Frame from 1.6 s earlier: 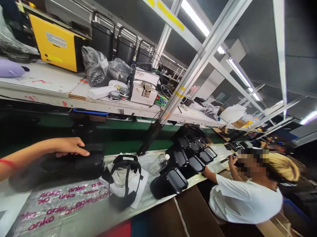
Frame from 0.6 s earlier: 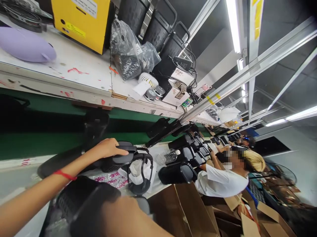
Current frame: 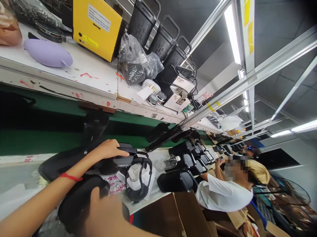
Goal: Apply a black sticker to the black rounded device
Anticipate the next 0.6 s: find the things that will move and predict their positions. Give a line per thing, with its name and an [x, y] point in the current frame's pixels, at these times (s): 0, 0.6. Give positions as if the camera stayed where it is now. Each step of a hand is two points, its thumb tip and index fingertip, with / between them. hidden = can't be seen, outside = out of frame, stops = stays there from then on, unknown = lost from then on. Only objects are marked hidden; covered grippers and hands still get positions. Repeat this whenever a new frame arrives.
black rounded device: [87, 204] [79, 201]
right hand: [87, 221]/[91, 194] [68, 224]/[82, 190]

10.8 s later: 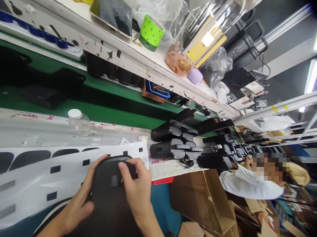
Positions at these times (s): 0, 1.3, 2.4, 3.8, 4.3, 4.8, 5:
black rounded device: [111, 184] [112, 177] [110, 175] [112, 170] [112, 186] [109, 185] [109, 185]
black sticker with square cutout: [113, 180] [114, 172] [112, 171] hidden [117, 181] [113, 185] [112, 184]
left hand: [88, 201]/[103, 158] [101, 170]/[105, 156] [106, 180]/[101, 153] [109, 193]/[101, 155] [108, 218]/[101, 164] [99, 197]/[102, 164] [98, 193]/[102, 165]
right hand: [121, 163]/[121, 166] [119, 155]/[120, 160] [115, 165]/[117, 154] unknown

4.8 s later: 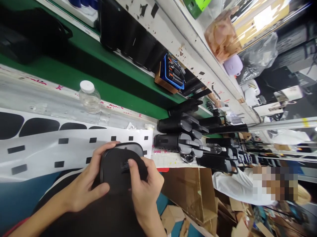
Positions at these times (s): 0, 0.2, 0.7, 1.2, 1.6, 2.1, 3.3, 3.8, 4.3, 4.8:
left hand: [110, 179]/[113, 145] [109, 174]/[113, 146] [111, 168]/[113, 144] [116, 178]/[114, 143] [118, 178]/[114, 143] [109, 155]/[114, 141] [125, 156]/[123, 140] [129, 143]/[124, 141] [129, 169]/[125, 134] [127, 149]/[124, 142]
right hand: [134, 161]/[133, 163] [133, 160]/[132, 162] [133, 159]/[132, 161] [134, 158]/[132, 160] [129, 168]/[131, 159] [134, 172]/[136, 151] [133, 168]/[141, 141] [146, 150]/[137, 144] [130, 173]/[139, 144] [133, 170]/[141, 143]

